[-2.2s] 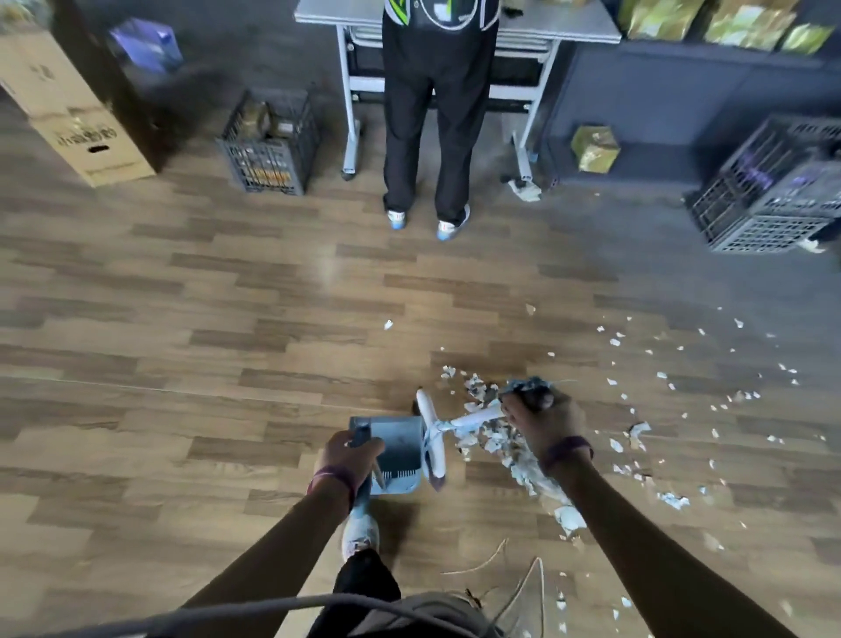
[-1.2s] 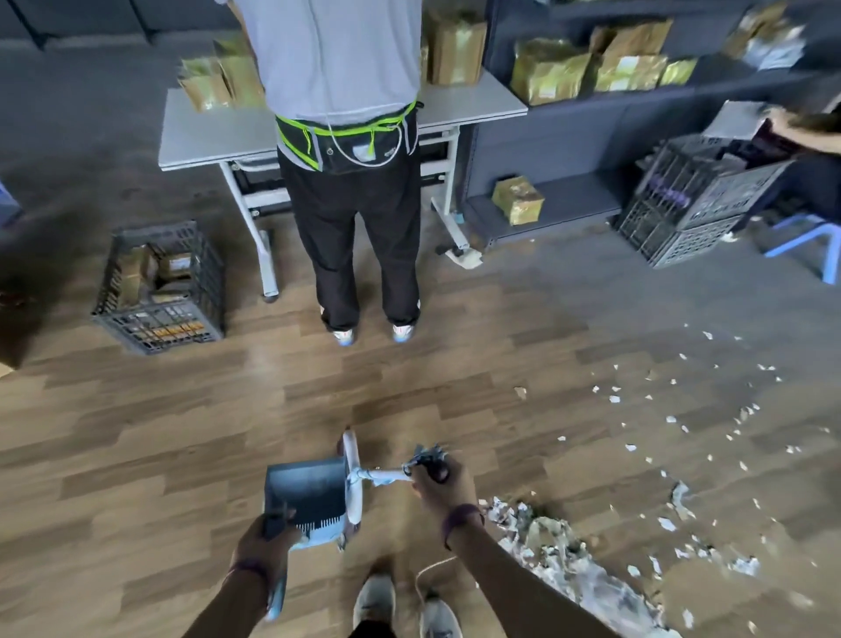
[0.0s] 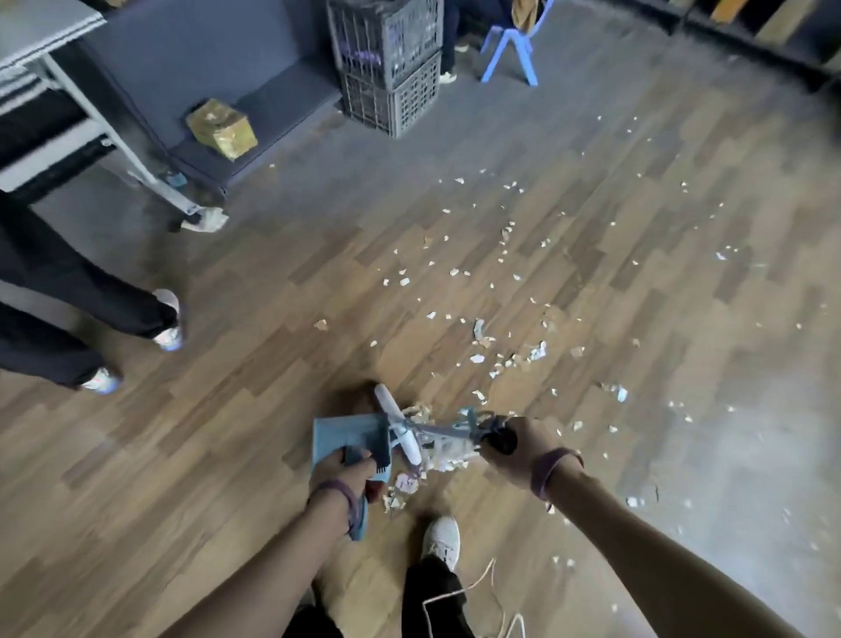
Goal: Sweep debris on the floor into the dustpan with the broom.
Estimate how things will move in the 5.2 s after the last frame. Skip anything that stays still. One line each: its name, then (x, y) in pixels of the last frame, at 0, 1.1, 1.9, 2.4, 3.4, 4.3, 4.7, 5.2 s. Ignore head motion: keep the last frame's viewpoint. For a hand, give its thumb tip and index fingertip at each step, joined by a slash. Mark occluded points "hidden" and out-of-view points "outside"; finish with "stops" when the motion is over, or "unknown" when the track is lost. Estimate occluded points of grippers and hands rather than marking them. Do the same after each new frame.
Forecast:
blue long-handled dustpan: (351, 442) (385, 472) (220, 636) (436, 497) (644, 396) (824, 519) outside outside
broom with white head and blue-wrapped handle: (420, 428) (456, 491) (292, 614) (526, 473) (730, 362) outside outside outside
left hand: (371, 469)/(372, 464) (373, 494)/(372, 489) outside (472, 507)/(463, 509) (619, 379)/(624, 375) (769, 483)/(790, 484) outside outside
right hand: (477, 441)/(495, 445) (502, 482)/(525, 511) (362, 601)/(379, 605) (622, 476)/(624, 475) (792, 363)/(793, 374) outside outside outside

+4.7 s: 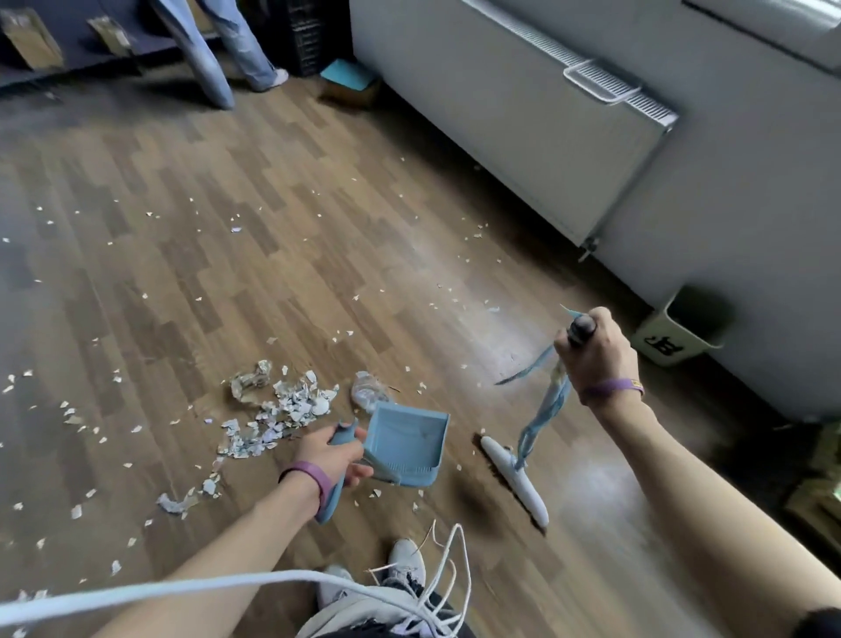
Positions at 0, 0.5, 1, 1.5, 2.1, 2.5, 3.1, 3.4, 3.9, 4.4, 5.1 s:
blue long-handled dustpan: (405, 445) (431, 424) (375, 410) (214, 375) (64, 324) (143, 293) (404, 241) (472, 230) (500, 232) (479, 243) (281, 259)
broom with white head and blue-wrapped handle: (528, 441) (529, 413) (451, 375) (286, 351) (111, 344) (182, 301) (443, 236) (523, 219) (550, 230) (532, 246) (292, 287)
left hand: (356, 456)/(366, 441) (380, 454)/(392, 437) (337, 441)/(350, 426) (149, 400)/(169, 388) (15, 359)/(36, 346) (106, 304)/(118, 295) (364, 254)/(367, 245) (439, 243)/(442, 233) (497, 246)/(491, 248) (468, 256)/(467, 254) (211, 306)/(214, 289)
right hand: (565, 331)/(583, 332) (514, 356)/(534, 350) (442, 385)/(455, 392) (275, 344)/(282, 363) (166, 284)/(161, 298) (230, 247)/(234, 261) (468, 204)/(464, 208) (537, 199)/(534, 200) (518, 237)/(525, 242) (484, 241)/(493, 254) (222, 246)/(238, 262)

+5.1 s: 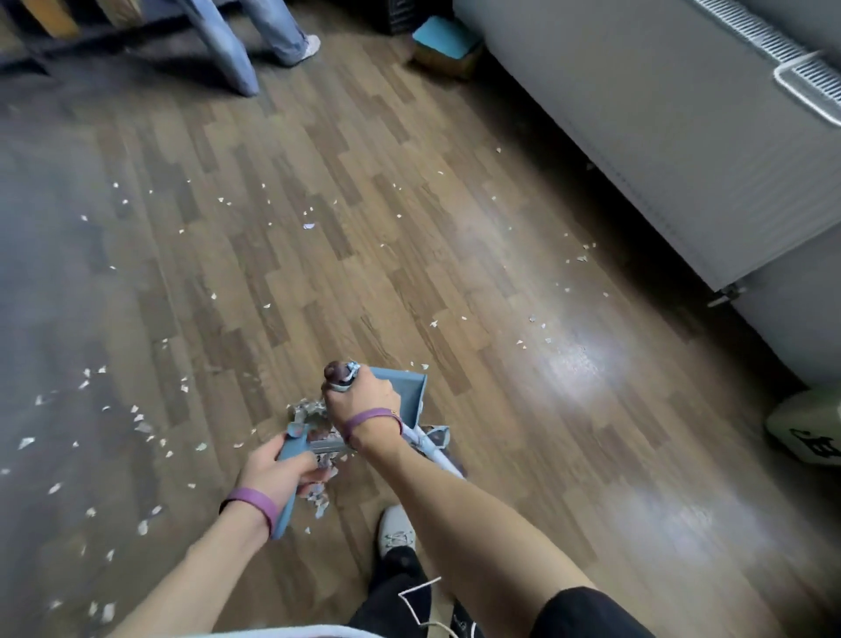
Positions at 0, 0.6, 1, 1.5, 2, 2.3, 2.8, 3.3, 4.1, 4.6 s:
blue long-handled dustpan: (405, 393) (345, 354) (475, 253) (610, 153) (608, 134) (583, 154) (496, 213) (309, 360) (474, 294) (561, 297)
broom with white head and blue-wrapped handle: (418, 441) (354, 393) (530, 284) (672, 127) (672, 128) (653, 144) (570, 206) (389, 317) (538, 269) (648, 271)
left hand: (313, 465)/(318, 443) (292, 395)/(299, 374) (427, 293)/(432, 273) (582, 187)/(584, 173) (588, 170)/(588, 163) (570, 186)/(569, 177) (482, 257)/(484, 243) (312, 396)/(305, 380) (449, 343)/(450, 322) (526, 334)/(527, 320)
right hand: (332, 377)/(347, 388) (372, 307)/(382, 318) (533, 237)/(540, 243) (673, 130)/(674, 135) (654, 145)/(653, 150) (611, 170)/(613, 178) (503, 231)/(509, 239) (284, 331)/(295, 335) (523, 207)/(524, 225) (622, 241)/(631, 242)

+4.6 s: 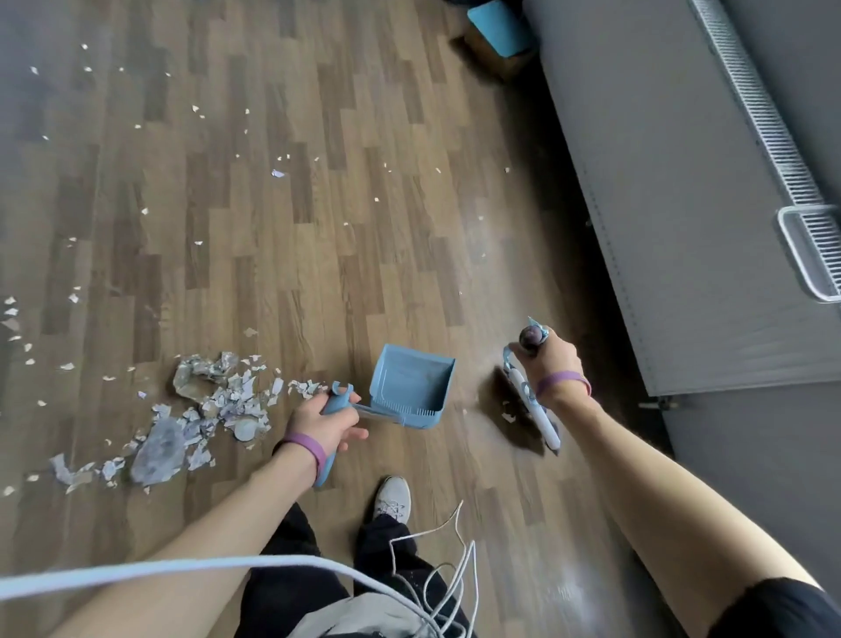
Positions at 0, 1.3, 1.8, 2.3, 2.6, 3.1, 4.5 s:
blue long-handled dustpan: (411, 387) (149, 308) (410, 217) (534, 145) (528, 93) (514, 20) (487, 121)
broom with white head and blue-wrapped handle: (526, 388) (213, 322) (480, 227) (602, 166) (593, 102) outside (560, 81)
left hand: (350, 416)/(361, 400) (98, 344)/(104, 320) (360, 235)/(368, 219) (482, 151)/(490, 139) (497, 92)/(499, 86) (496, 28)/(495, 19) (472, 125)/(469, 126)
right hand: (512, 345)/(524, 348) (237, 235)/(247, 241) (510, 161)/(515, 173) (634, 120)/(637, 115) (631, 66)/(629, 54) outside (532, 122)/(524, 126)

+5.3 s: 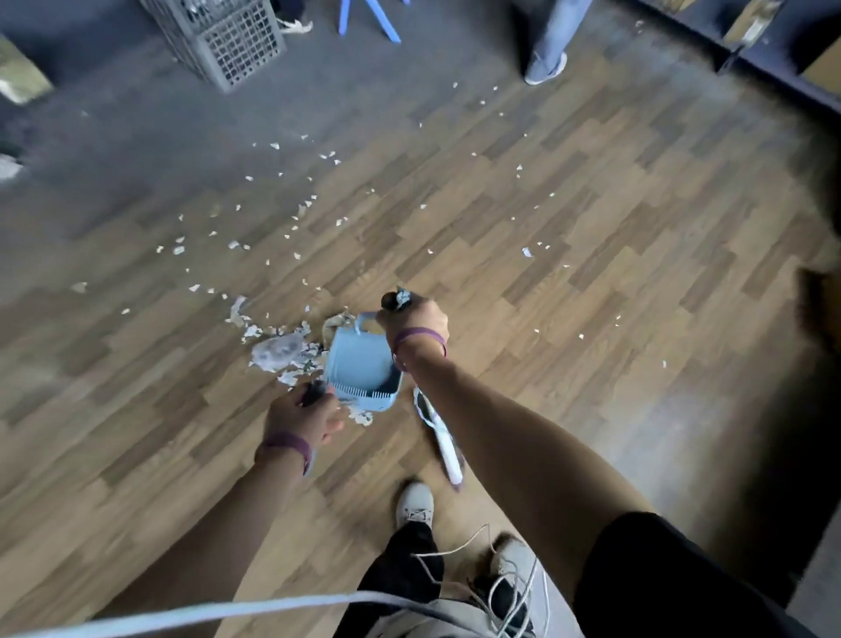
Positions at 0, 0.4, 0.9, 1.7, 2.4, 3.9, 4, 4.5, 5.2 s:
blue long-handled dustpan: (361, 368) (326, 331) (508, 276) (805, 206) (580, 186) (620, 51) (637, 45) (597, 56) (431, 115)
broom with white head and blue-wrapped handle: (434, 421) (370, 371) (585, 301) outside (675, 205) (665, 27) (682, 31) (678, 100) (504, 112)
left hand: (334, 396)/(339, 392) (299, 364)/(302, 363) (483, 288)/(489, 282) (768, 211)/(772, 204) (559, 197)/(562, 191) (577, 49)/(585, 44) (591, 44)/(596, 42) (567, 63)/(570, 62) (408, 125)/(407, 126)
right hand: (382, 311)/(386, 312) (413, 271)/(409, 281) (655, 221)/(655, 228) outside (601, 172)/(592, 174) outside outside (635, 60)/(634, 76) (442, 92)/(447, 109)

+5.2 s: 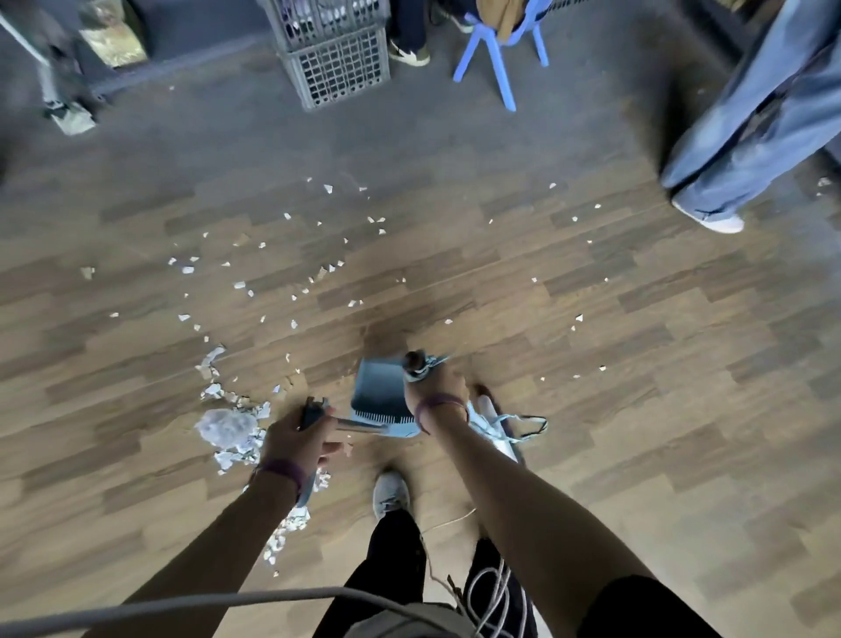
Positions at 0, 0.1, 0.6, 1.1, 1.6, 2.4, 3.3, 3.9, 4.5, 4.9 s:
blue long-handled dustpan: (381, 397) (335, 401) (274, 373) (499, 301) (622, 247) (465, 323) (315, 347) (575, 164) (625, 83) (568, 114)
broom with white head and blue-wrapped handle: (489, 428) (435, 418) (338, 389) (590, 289) (740, 251) (570, 312) (376, 337) (658, 139) (716, 65) (661, 91)
left hand: (337, 410)/(338, 409) (295, 412)/(296, 413) (230, 394)/(231, 394) (452, 300)/(455, 303) (602, 276)/(603, 268) (450, 378)/(446, 366) (291, 403)/(289, 388) (547, 192)/(549, 179) (617, 105)/(612, 101) (558, 139)/(553, 135)
right hand: (416, 364)/(422, 373) (357, 363)/(365, 368) (313, 307)/(322, 314) (621, 209)/(616, 219) (725, 195)/(723, 206) (472, 292)/(483, 299) (342, 257)/(362, 272) (646, 98)/(651, 109) (703, 48)/(710, 61) (602, 105)/(611, 121)

